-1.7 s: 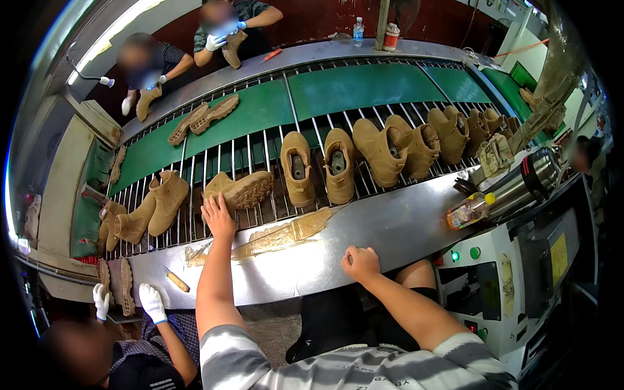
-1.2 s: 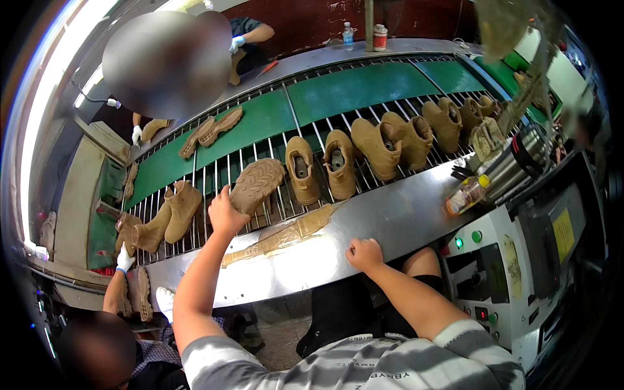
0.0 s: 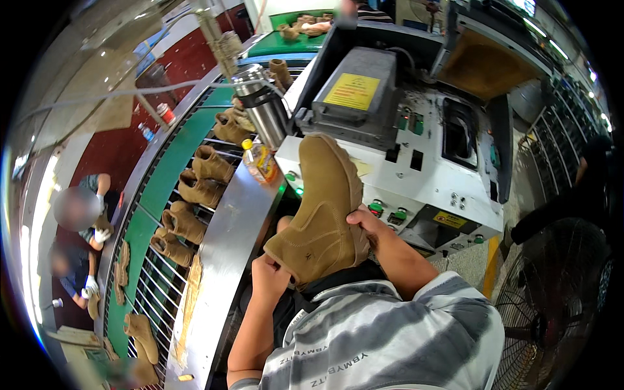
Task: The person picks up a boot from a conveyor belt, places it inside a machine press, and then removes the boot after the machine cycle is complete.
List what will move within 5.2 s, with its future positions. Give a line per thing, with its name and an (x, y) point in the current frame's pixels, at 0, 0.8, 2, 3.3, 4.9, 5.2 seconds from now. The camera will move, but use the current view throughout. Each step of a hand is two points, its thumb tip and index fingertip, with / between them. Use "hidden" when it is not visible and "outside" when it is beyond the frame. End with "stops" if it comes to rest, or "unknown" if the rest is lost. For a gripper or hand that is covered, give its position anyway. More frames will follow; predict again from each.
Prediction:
tan suede boot: (320, 210) (476, 130) (464, 128) stops
tan suede boot: hidden hidden hidden (366, 100) (167, 250) (177, 246)
left hand: (289, 256)/(289, 248) (333, 249)/(332, 261) (385, 243)/(385, 244) (231, 278)/(230, 283) (179, 252)/(170, 258) (184, 266)/(181, 268)
right hand: (347, 220)/(327, 199) (474, 132)/(498, 113) (481, 234)/(480, 241) (347, 90)/(376, 70) (250, 261)/(250, 258) (223, 277)/(224, 275)

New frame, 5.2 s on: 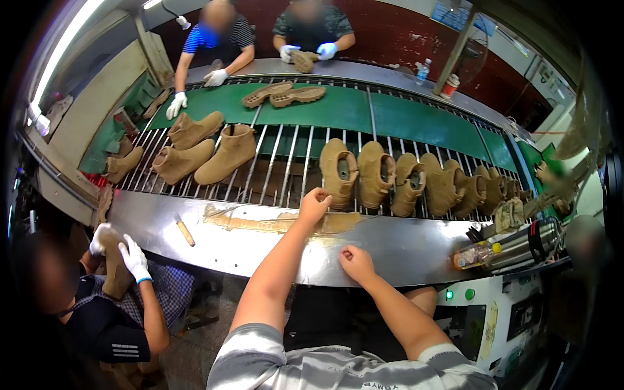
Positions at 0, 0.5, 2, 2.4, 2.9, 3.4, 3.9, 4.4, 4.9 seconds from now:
tan suede boot: (182, 161) (182, 161) (377, 303) (496, 336) (537, 318) (536, 315) (536, 319) stops
left hand: (329, 197)/(322, 191) (192, 140)/(188, 142) (316, 292)/(320, 294) (426, 302)/(426, 306) (371, 255)/(367, 257) (370, 254)/(366, 255) (375, 252)/(371, 252) (456, 285)/(454, 285) (368, 251)/(368, 254)
right hand: (341, 256)/(342, 254) (267, 239)/(273, 242) (379, 303)/(401, 274) (491, 340)/(512, 330) (547, 307)/(554, 322) (522, 308)/(536, 311) (522, 314)/(533, 312) outside outside

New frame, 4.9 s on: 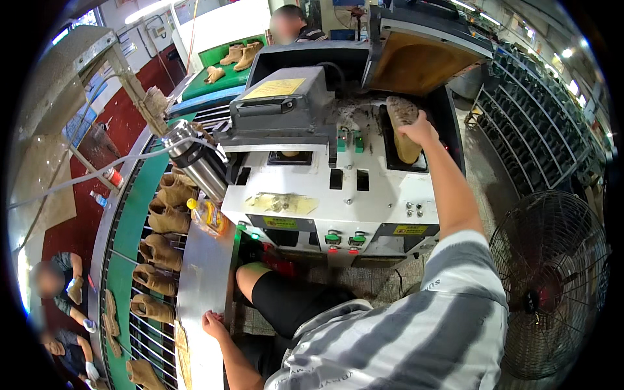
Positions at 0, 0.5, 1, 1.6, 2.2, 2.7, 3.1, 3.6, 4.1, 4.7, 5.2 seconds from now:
tan suede boot: (405, 129) (423, 156) (203, 316) (215, 317) (201, 306) (148, 312) stops
tan suede boot: hidden (159, 344) (159, 344) (159, 344) (156, 355) (179, 377) (181, 375) (177, 364) (200, 309) (233, 289) (246, 275)
left hand: (208, 311)/(211, 310) (238, 293)/(239, 290) (208, 350)/(199, 334) (183, 352)/(180, 351) (165, 371)/(164, 358) (194, 389)/(187, 373) (195, 386)/(189, 371) (192, 379)/(191, 367) (198, 348)/(200, 346) (224, 325)/(220, 319) (244, 312)/(234, 297)
right hand: (404, 133)/(424, 112) (400, 186)/(418, 172) (233, 332)/(218, 311) (236, 337)/(219, 314) (206, 314)/(203, 305) (149, 323)/(147, 311) (168, 333)/(159, 315) (176, 348)/(178, 360) (213, 305)/(199, 292) (245, 294)/(228, 263) (259, 288)/(249, 242)

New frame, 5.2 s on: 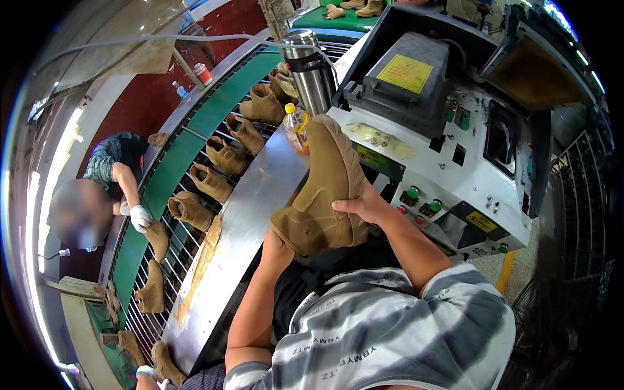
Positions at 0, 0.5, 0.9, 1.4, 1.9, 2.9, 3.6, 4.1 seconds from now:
tan suede boot: (324, 190) (345, 194) (371, 202) (410, 212) (509, 150) (506, 129) (507, 131) hidden
left hand: (302, 228)/(299, 208) (323, 221)/(323, 203) (338, 232)/(337, 221) (383, 234)/(386, 220) (358, 220)/(361, 221) (357, 220)/(358, 223) (373, 210)/(373, 211) (252, 236)/(253, 239)
right hand: (334, 207)/(340, 159) (350, 214)/(367, 158) (387, 229)/(399, 167) (419, 237)/(437, 180) (510, 160)/(536, 141) (503, 139)/(514, 138) (435, 243)/(436, 240) (391, 80)/(421, 66)

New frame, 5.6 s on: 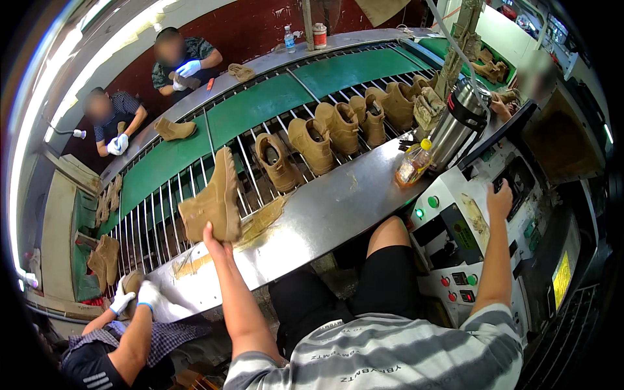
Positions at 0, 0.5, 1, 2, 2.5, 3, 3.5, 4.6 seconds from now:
tan suede boot: (215, 200) (237, 168) (252, 173) stops
left hand: (211, 222)/(211, 214) (243, 187)/(227, 186) (235, 230)/(234, 230) (231, 237)/(228, 235) (230, 239)/(228, 237) (230, 240)/(229, 237) (231, 236)/(228, 234) (293, 227)/(292, 218)
right hand: (491, 185)/(503, 180) (499, 185)/(509, 183) (431, 196)/(429, 187) (425, 182)/(425, 181) (425, 183)/(426, 181) (425, 182)/(426, 182) (427, 183)/(427, 182) (549, 268)/(564, 267)

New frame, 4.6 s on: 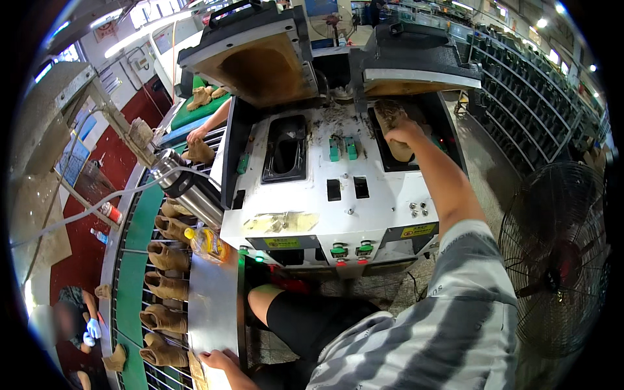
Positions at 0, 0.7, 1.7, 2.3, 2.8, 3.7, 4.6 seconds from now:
tan suede boot: (394, 129) (368, 202) (166, 373) (165, 371) (166, 366) stops
tan suede boot: hidden hidden hidden outside outside outside (181, 372)
left hand: (215, 356)/(208, 353) (260, 324)/(253, 312) (173, 374)/(169, 382) (186, 377)/(178, 381) outside outside outside/(205, 373)
right hand: (387, 136)/(401, 113) (352, 241)/(355, 220) (265, 308)/(257, 279) (252, 303)/(253, 282) (229, 368)/(227, 368) outside (212, 354)/(193, 363)

